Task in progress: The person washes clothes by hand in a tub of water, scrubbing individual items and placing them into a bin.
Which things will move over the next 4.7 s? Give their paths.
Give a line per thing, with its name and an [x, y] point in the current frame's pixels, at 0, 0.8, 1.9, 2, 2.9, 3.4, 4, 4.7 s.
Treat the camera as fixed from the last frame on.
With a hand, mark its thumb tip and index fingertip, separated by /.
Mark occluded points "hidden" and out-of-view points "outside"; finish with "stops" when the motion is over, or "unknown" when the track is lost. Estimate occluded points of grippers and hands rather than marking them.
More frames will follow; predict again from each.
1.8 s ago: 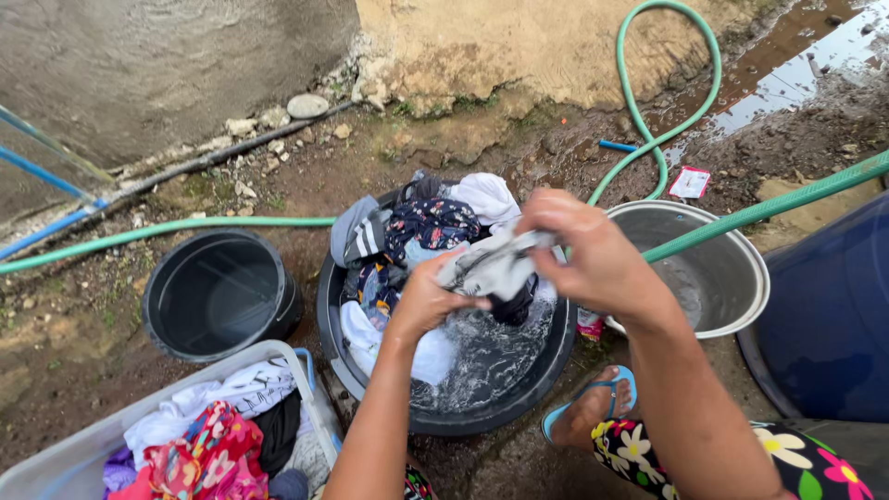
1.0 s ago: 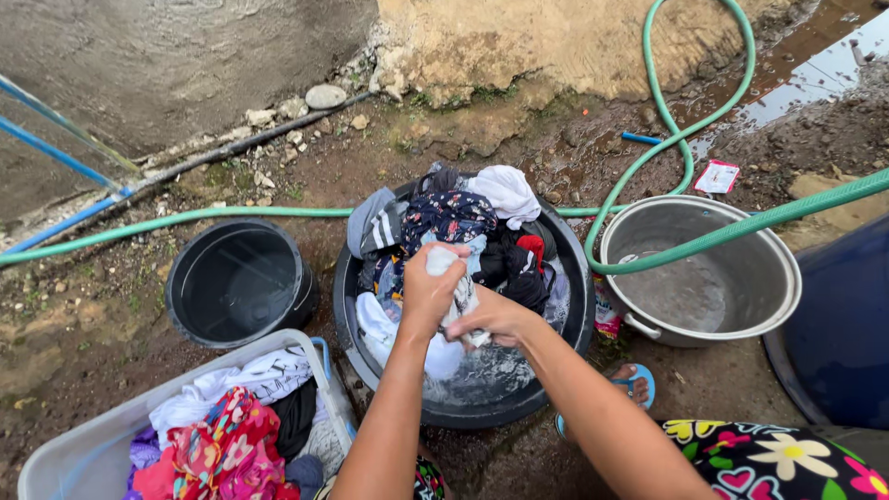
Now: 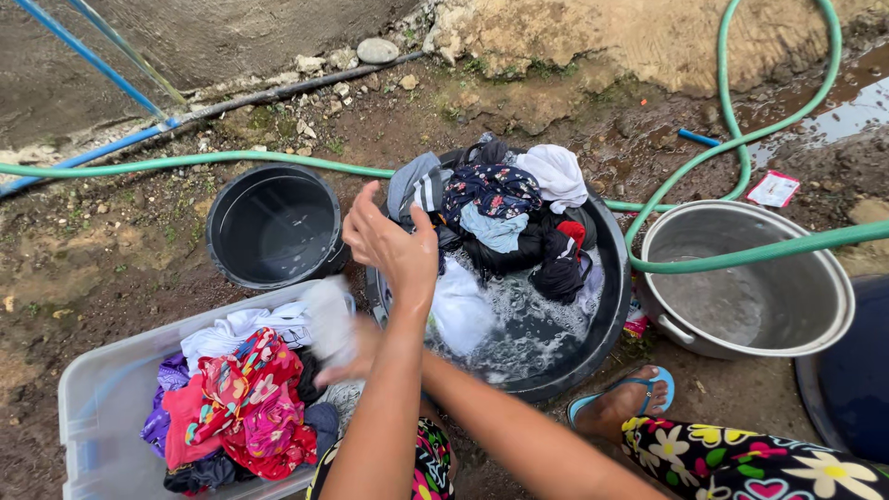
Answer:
small grey-white patterned cloth: [331, 322] [341, 372] stops
white shirt with yellow-green print: [458, 308] [486, 339] [515, 311] [518, 317] [698, 239] [533, 235] [529, 229] [530, 267]
left hand: [416, 210]/[372, 186] [458, 254]/[455, 244] [479, 293]/[473, 276] [479, 293]/[473, 278] [555, 292]/[546, 261] [523, 237]/[508, 203] [427, 218]/[471, 194] [455, 219]/[497, 221]
right hand: [346, 347]/[359, 315] [513, 330]/[516, 335] [492, 337]/[500, 332] [489, 346]/[498, 343] [884, 160]/outside [510, 265]/[520, 248] [557, 223]/[533, 200] [560, 261]/[544, 243]

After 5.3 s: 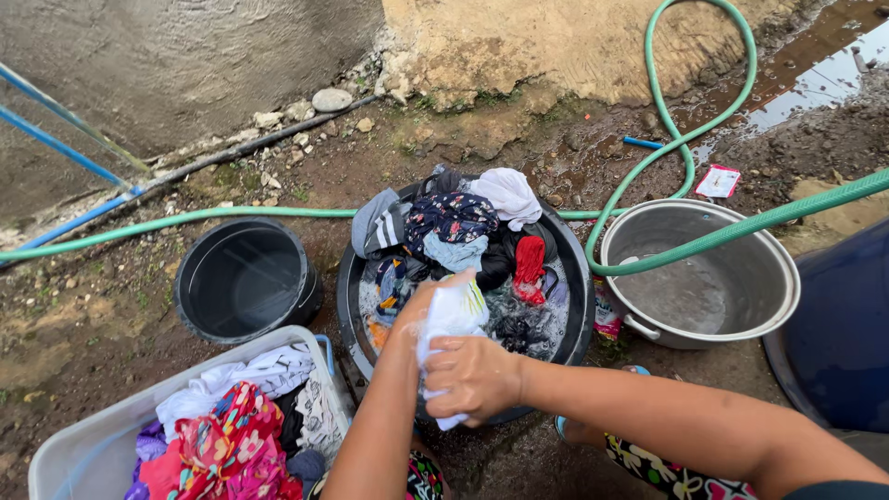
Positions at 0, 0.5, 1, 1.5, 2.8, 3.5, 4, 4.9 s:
white shirt with yellow-green print: [451, 331] [403, 331] [320, 428] stops
black garment: [521, 329] [521, 329] [521, 329] [521, 329] [485, 281] [470, 359] [504, 317] [493, 338]
left hand: [465, 272]/[467, 296] [400, 261]/[389, 281] [294, 325]/[259, 335] [466, 301]/[452, 286] [456, 288]/[443, 282] [435, 384]/[447, 345] [417, 331]/[436, 300] [476, 303]/[461, 276]
right hand: [457, 417]/[444, 408] [427, 399]/[399, 396] [377, 432]/[365, 411] [479, 356]/[480, 363] [523, 284]/[510, 273] [507, 385]/[507, 372] [612, 283]/[596, 273] [471, 368]/[472, 353]

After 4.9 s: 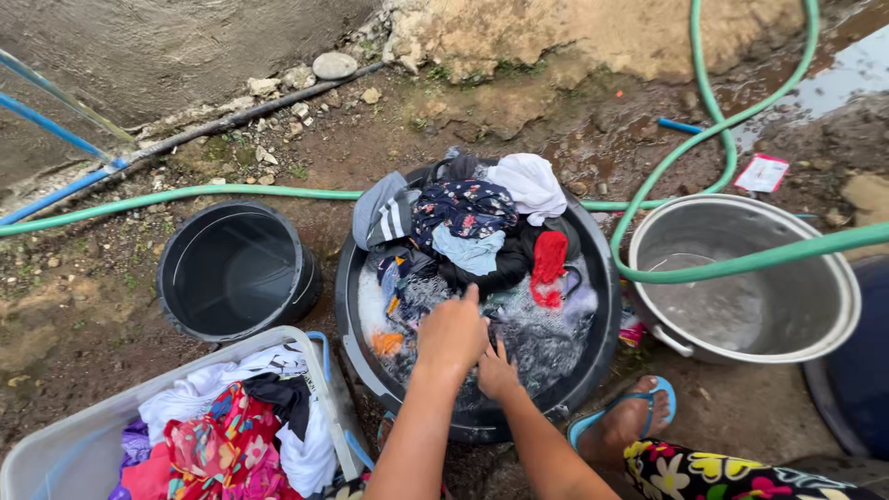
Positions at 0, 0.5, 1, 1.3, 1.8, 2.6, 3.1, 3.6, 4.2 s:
black garment: [497, 340] [487, 329] [661, 263] [528, 287] [529, 294] [490, 414] [490, 301] [286, 295] outside
left hand: [483, 317]/[468, 286] [445, 356]/[440, 303] [520, 289]/[510, 246] [510, 265]/[488, 220] [482, 248]/[473, 236] [531, 294]/[519, 298] [503, 278]/[464, 264] [245, 219]/[196, 242] [240, 408]/[213, 394]
right hand: [474, 371]/[476, 355] [491, 268]/[494, 289] outside/[884, 174] [569, 303]/[533, 338] [553, 263]/[534, 253] [497, 423]/[469, 403] [417, 355]/[419, 347] [484, 332]/[466, 320] [535, 326]/[534, 326]

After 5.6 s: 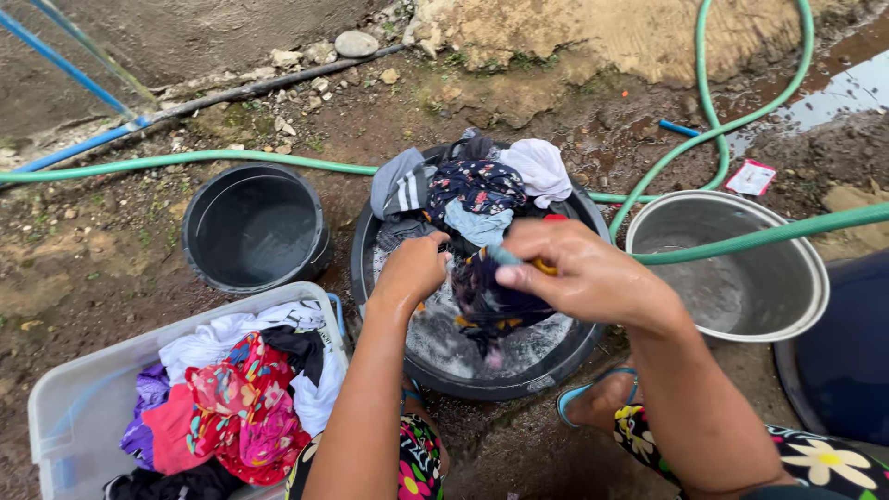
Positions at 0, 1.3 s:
navy garment with orange and teal print: [497, 294] [638, 235]
left hand: [446, 259]/[445, 240] [515, 288]/[509, 271]
right hand: [496, 274]/[507, 266] [801, 167]/[770, 179]

